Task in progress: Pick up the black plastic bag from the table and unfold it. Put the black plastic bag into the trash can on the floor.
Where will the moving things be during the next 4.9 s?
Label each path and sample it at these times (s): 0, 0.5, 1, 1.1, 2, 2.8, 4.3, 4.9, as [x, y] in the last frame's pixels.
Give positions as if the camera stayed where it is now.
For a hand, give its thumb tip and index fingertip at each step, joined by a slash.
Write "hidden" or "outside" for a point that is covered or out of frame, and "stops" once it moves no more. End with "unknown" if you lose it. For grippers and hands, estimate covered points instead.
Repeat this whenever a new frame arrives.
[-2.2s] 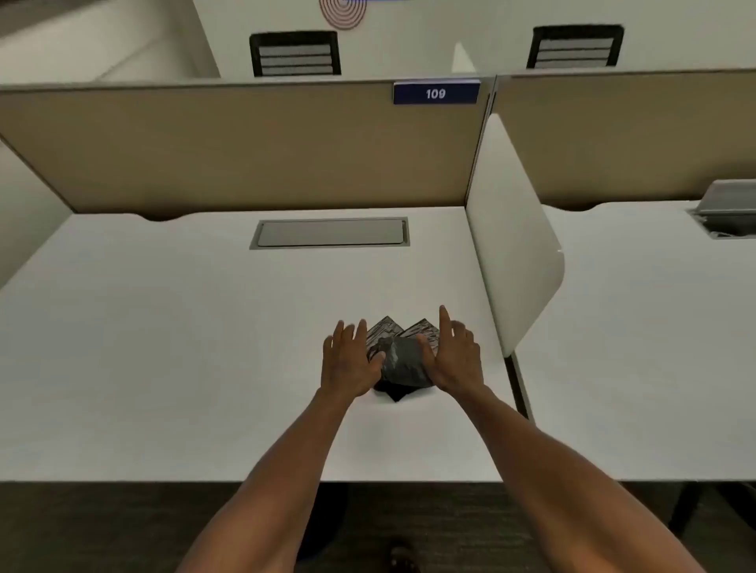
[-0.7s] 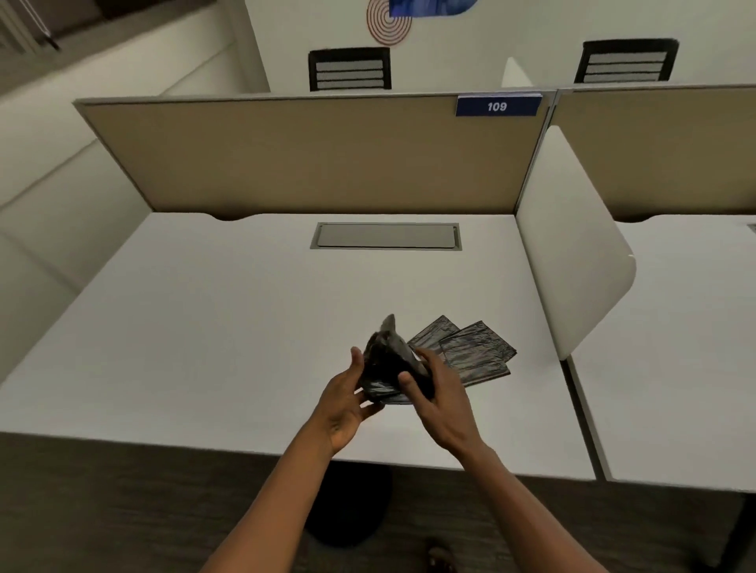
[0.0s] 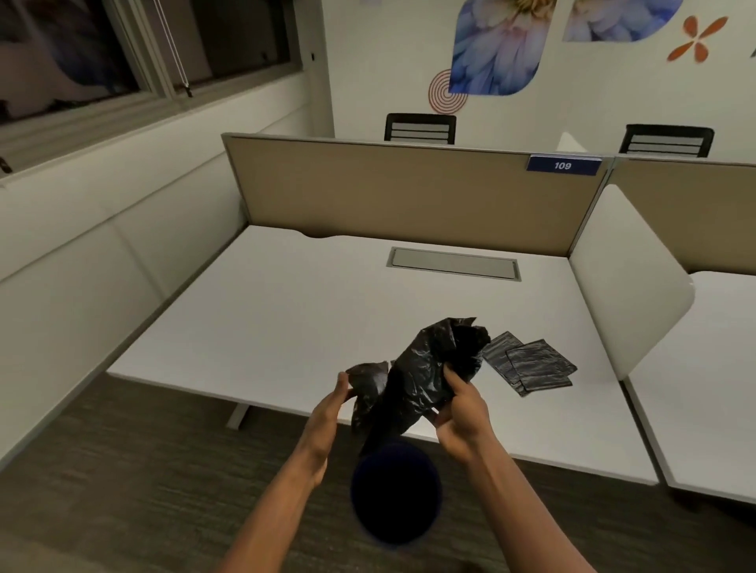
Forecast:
black plastic bag: [413, 376] [406, 411] [454, 425] [447, 421] [416, 452] [401, 551] [391, 542] [416, 505]
left hand: [344, 376]/[369, 384] [291, 427]/[301, 428] [342, 429]/[333, 416] [383, 397]/[377, 379] [355, 388]/[356, 400] [372, 425]/[390, 421] [344, 494]/[350, 489] [368, 456]/[371, 449]
right hand: [440, 368]/[430, 361] [469, 371]/[461, 362] [484, 387]/[473, 386] [461, 395]/[453, 393] [457, 416]/[452, 411] [404, 492]/[402, 446] [452, 465]/[442, 481] [473, 448]/[464, 454]

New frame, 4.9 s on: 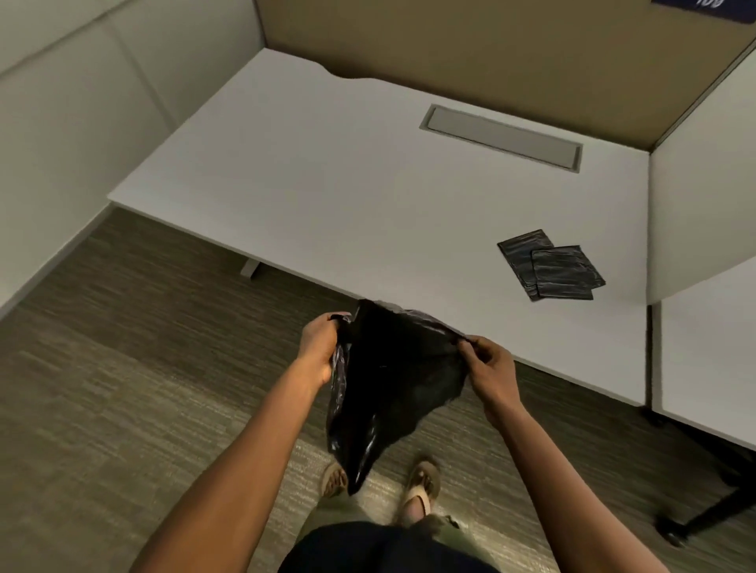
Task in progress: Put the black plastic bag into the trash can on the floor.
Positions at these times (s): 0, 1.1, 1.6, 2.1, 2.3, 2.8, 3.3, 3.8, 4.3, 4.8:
black plastic bag: [387, 380] [387, 378] [377, 380] [381, 365] [380, 367] [380, 361] [381, 340] [382, 362] [383, 343] [385, 346]
left hand: [350, 327]/[356, 322] [332, 350]/[335, 348] [326, 357]/[329, 360] [336, 354]/[341, 354] [338, 371]/[345, 371] [333, 340]/[340, 343] [341, 324]/[339, 337] [346, 339]/[352, 345] [340, 318]/[343, 327] [343, 329]/[343, 339]
right hand: [461, 342]/[450, 345] [422, 355]/[420, 351] [418, 359]/[416, 359] [419, 343]/[419, 346] [417, 352]/[417, 353] [423, 333]/[419, 335] [413, 312]/[413, 315] [406, 339]/[409, 345] [409, 308]/[408, 315] [412, 321]/[418, 329]

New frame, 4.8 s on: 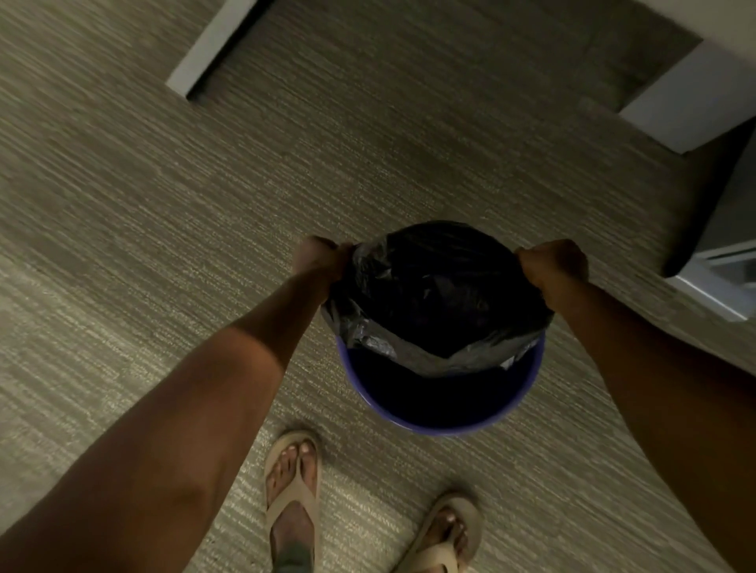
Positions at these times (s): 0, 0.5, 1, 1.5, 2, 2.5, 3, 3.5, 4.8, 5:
black plastic bag: [439, 298] [436, 298] [447, 310] [442, 336] [443, 336] [444, 337] [439, 323] stops
left hand: [350, 240]/[347, 264] [351, 244]/[343, 262] [380, 377]/[405, 345] [349, 427]/[345, 411] [340, 364]/[338, 352] [366, 295]/[347, 285] [384, 235]/[371, 250] [420, 238]/[410, 234] [430, 285]/[439, 267] [382, 349]/[396, 326]
right hand: [516, 252]/[523, 271] [536, 241]/[539, 268] [489, 396]/[471, 360] [514, 432]/[501, 425] [534, 378]/[539, 365] [545, 325]/[551, 328] [534, 272]/[532, 290] [498, 245]/[507, 249] [456, 267]/[476, 217] [491, 265]/[517, 227]

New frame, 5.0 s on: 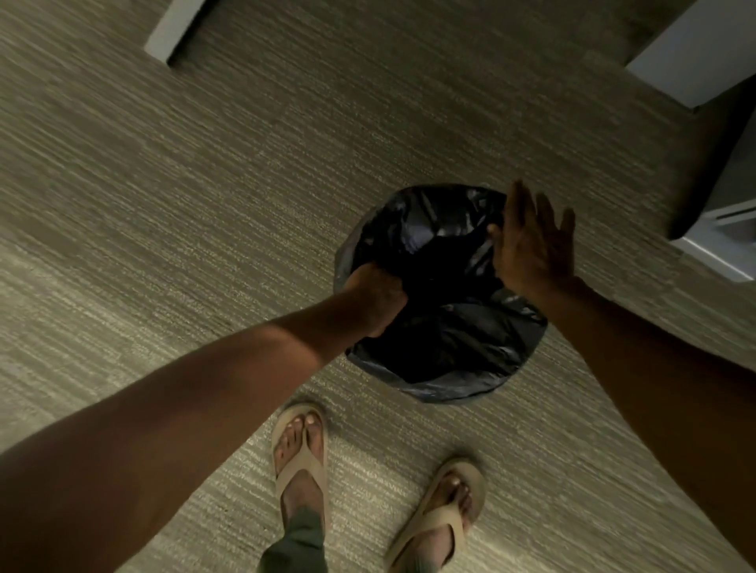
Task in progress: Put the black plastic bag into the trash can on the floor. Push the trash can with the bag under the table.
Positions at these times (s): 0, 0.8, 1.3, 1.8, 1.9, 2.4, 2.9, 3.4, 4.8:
black plastic bag: [439, 295] [444, 293] [441, 293] [444, 290] [443, 291] [441, 293] [399, 274] [220, 163] hidden
round blue trash can: [439, 295] [439, 295] [439, 295] [439, 295] [439, 295] [441, 294] [398, 275] [219, 166] hidden
left hand: [382, 319]/[396, 296] [405, 275]/[428, 241] [399, 266]/[425, 230] [401, 261]/[419, 220] unknown
right hand: [493, 228]/[520, 187] [450, 353]/[457, 325] [450, 333]/[460, 285] [433, 404]/[437, 363] [436, 414]/[441, 371] [537, 326]/[533, 319] [498, 297]/[484, 296] [315, 178]/[310, 186] unknown

